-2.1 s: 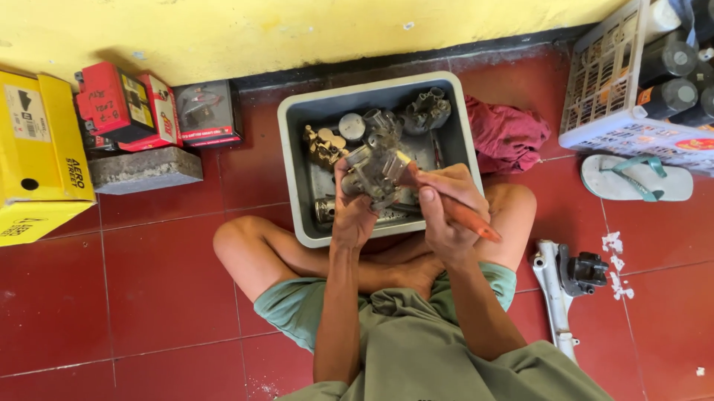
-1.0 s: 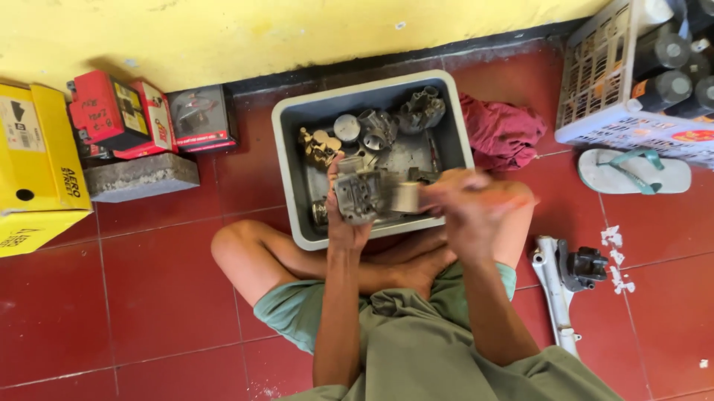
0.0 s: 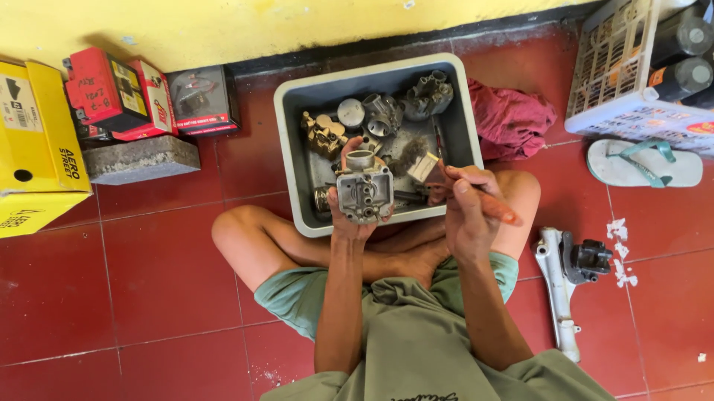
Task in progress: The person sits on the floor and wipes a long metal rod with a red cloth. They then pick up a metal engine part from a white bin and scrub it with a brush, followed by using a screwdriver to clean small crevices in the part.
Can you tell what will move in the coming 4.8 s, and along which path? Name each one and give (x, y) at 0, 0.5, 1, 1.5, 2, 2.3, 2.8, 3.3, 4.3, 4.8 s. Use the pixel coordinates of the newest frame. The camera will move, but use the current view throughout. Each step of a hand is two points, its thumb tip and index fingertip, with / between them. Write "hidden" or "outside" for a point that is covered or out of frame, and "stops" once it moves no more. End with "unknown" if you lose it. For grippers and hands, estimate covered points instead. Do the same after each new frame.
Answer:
grey metal carburetor body: (364, 190) (363, 183) (351, 170) (354, 162) (335, 156) (346, 155) (362, 154) (374, 161) (369, 166) (352, 156)
paintbrush with orange-red handle: (455, 186) (445, 185) (420, 202) (414, 192) (436, 183) (436, 172) (420, 185) (423, 185) (422, 169) (445, 194)
left hand: (318, 174)/(354, 160) (318, 167)/(352, 182) (314, 163)/(339, 141) (327, 162)/(347, 148) (308, 152)/(330, 147) (329, 156)/(338, 151) (384, 164)/(314, 150) (392, 172)/(335, 155) (389, 173)/(327, 160) (336, 164)/(324, 137)
right hand: (461, 184)/(466, 186) (447, 182)/(444, 179) (407, 197)/(408, 198) (401, 187)/(401, 185) (435, 179)/(429, 182) (437, 165)/(432, 175) (404, 182)/(408, 176) (405, 180)/(403, 183) (413, 172)/(411, 172) (448, 186)/(442, 196)

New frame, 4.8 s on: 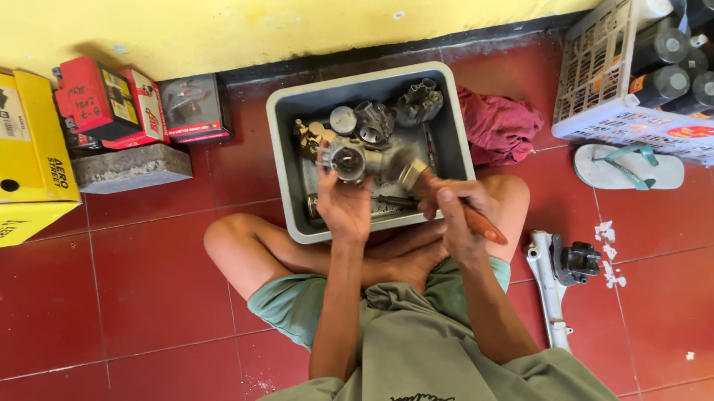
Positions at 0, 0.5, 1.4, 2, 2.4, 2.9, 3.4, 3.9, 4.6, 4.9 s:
grey metal carburetor body: (349, 160) (348, 164) (357, 169) (356, 175) (351, 180) (365, 175) (335, 166) (331, 176) (340, 181) (337, 178)
paintbrush with orange-red handle: (442, 196) (417, 178) (442, 178) (435, 182) (463, 172) (454, 162) (420, 192) (420, 197) (427, 207) (425, 196)
left hand: (333, 168)/(321, 142) (376, 175)/(341, 163) (327, 164)/(345, 148) (341, 173)/(360, 169) (347, 175)/(372, 160) (348, 171)/(359, 149) (325, 171)/(343, 157) (329, 169)/(351, 163) (332, 169)/(352, 158) (334, 171)/(347, 153)
right hand: (444, 188)/(438, 198) (421, 167)/(411, 173) (439, 165)/(430, 187) (444, 171)/(437, 183) (487, 151)/(467, 163) (465, 159)/(459, 149) (422, 176)/(403, 198) (422, 184)/(409, 184) (427, 195)/(416, 191) (428, 192)/(416, 185)

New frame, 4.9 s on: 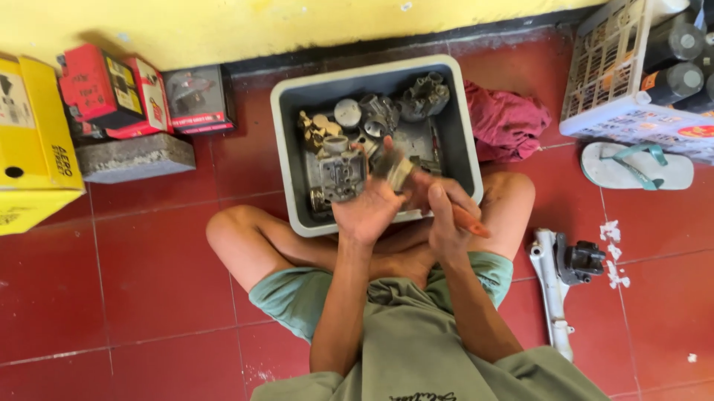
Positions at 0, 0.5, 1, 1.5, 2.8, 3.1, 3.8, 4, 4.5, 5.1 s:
grey metal carburetor body: (340, 170) (340, 170) (349, 165) (356, 167) (351, 162) (323, 175) (323, 175) (324, 176) (331, 176) (352, 180)
paintbrush with orange-red handle: (430, 192) (424, 198) (446, 181) (438, 199) (423, 147) (402, 157) (406, 145) stops
left hand: (338, 163)/(352, 145) (336, 159)/(351, 143) (353, 159)/(370, 140) (355, 167)/(352, 148) (351, 168)/(342, 154) (320, 181)/(313, 170) (317, 186)/(310, 173) (316, 184)/(311, 174) (328, 183)/(316, 164) (349, 191)/(338, 163)
right hand: (432, 188)/(421, 181) (422, 186)/(407, 190) (439, 182)/(434, 158) (423, 191)/(409, 187) (396, 158)/(399, 158) (395, 177)/(405, 171) (374, 183)/(379, 188) (374, 182)/(380, 188) (380, 173)/(384, 172) (396, 168)/(390, 173)

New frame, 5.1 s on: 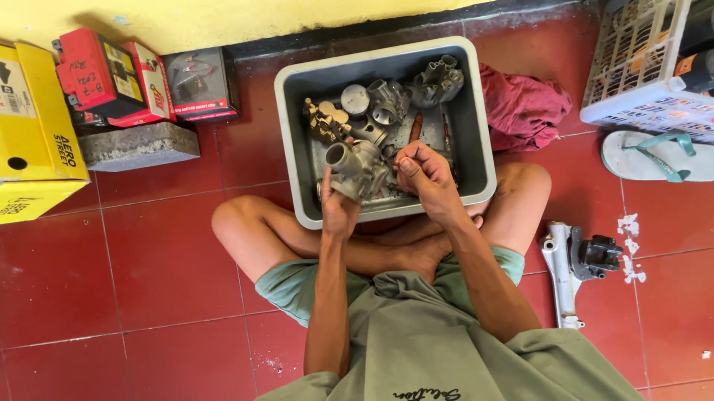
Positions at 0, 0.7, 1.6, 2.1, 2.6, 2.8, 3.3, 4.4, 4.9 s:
grey metal carburetor body: (357, 170) (375, 169) (363, 171) (370, 173) (372, 177) (371, 176) (375, 177) (373, 165) (380, 170)
small thin screwdriver: (397, 167) (414, 158) (405, 154) (410, 159) (409, 155) (408, 155) (405, 155) (406, 172) (427, 166)
left hand: (353, 181)/(342, 153) (374, 180)/(357, 128) (363, 162)/(361, 141) (376, 162)/(355, 132) (377, 165)/(357, 132) (381, 167)/(359, 135) (378, 164)/(360, 135) (380, 168)/(321, 127) (390, 164)/(336, 140)
right hand: (403, 159)/(396, 164) (420, 151)/(427, 148) (417, 147)/(407, 156) (429, 152)/(415, 159) (428, 145)/(414, 153) (425, 145)/(412, 154) (421, 149)/(410, 156) (418, 167)/(424, 171) (445, 162)/(441, 167)

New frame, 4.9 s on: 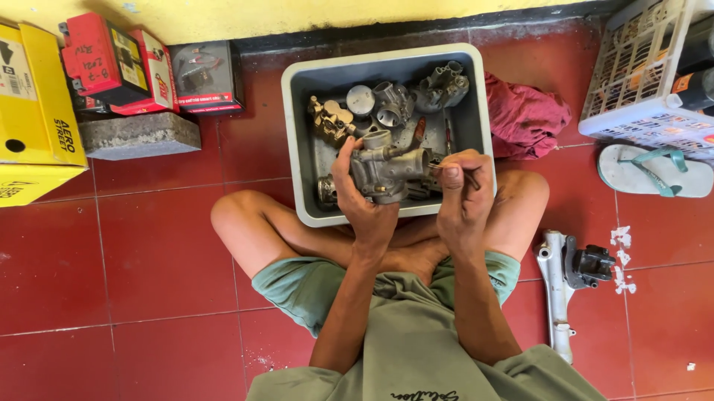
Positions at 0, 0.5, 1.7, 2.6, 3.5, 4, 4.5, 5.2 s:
grey metal carburetor body: (388, 169) (395, 177) (406, 195) (400, 216) (378, 182) (391, 160) (383, 165) (373, 162)
small thin screwdriver: (436, 166) (446, 162) (429, 147) (420, 176) (405, 167) (405, 131) (406, 146) (387, 143)
left hand: (399, 164)/(346, 137) (406, 173)/(332, 151) (418, 209)/(410, 160) (403, 212)/(420, 182) (360, 155)/(400, 152) (373, 155)/(380, 121) (392, 157)/(397, 151) (372, 155)/(374, 155)
right hand: (454, 163)/(450, 168) (467, 157)/(466, 161) (450, 131)/(459, 132) (430, 155)/(437, 152) (409, 170)/(421, 168) (427, 124)/(428, 130) (426, 136)/(419, 145) (391, 140)/(387, 149)

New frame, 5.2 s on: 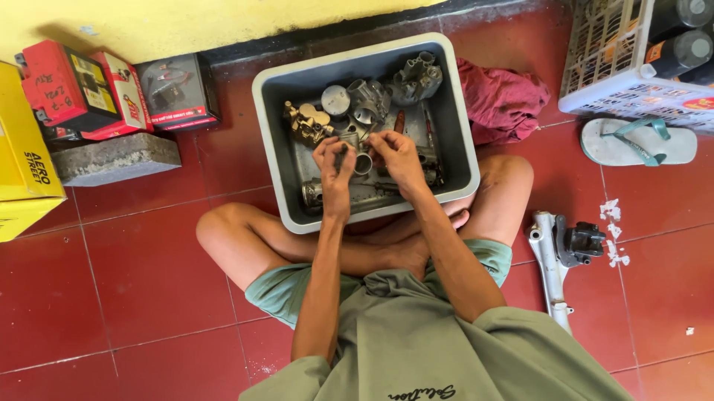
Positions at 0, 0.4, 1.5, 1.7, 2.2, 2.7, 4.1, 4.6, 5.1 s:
grey metal carburetor body: (354, 159) (357, 149) (387, 133) (372, 139) (338, 145) (336, 160) (335, 167) stops
small thin screwdriver: (367, 138) (378, 141) hidden hidden (385, 133) (366, 148) (361, 156) (367, 156) (373, 151)
left hand: (352, 152)/(354, 151) (376, 142)/(368, 139) (409, 130)/(401, 128) (397, 132)/(387, 127) (352, 142)/(345, 139) (357, 153)/(350, 152) (355, 155)/(346, 155) (358, 158)/(349, 157) (361, 158)/(350, 159)
right hand: (370, 135)/(368, 144) (387, 147)/(382, 139) (409, 132)/(415, 133) (410, 134)/(414, 133) (397, 135)/(391, 130) (381, 151)/(381, 148) (372, 168)/(367, 159) (383, 157)/(378, 158) (381, 165)/(378, 150)

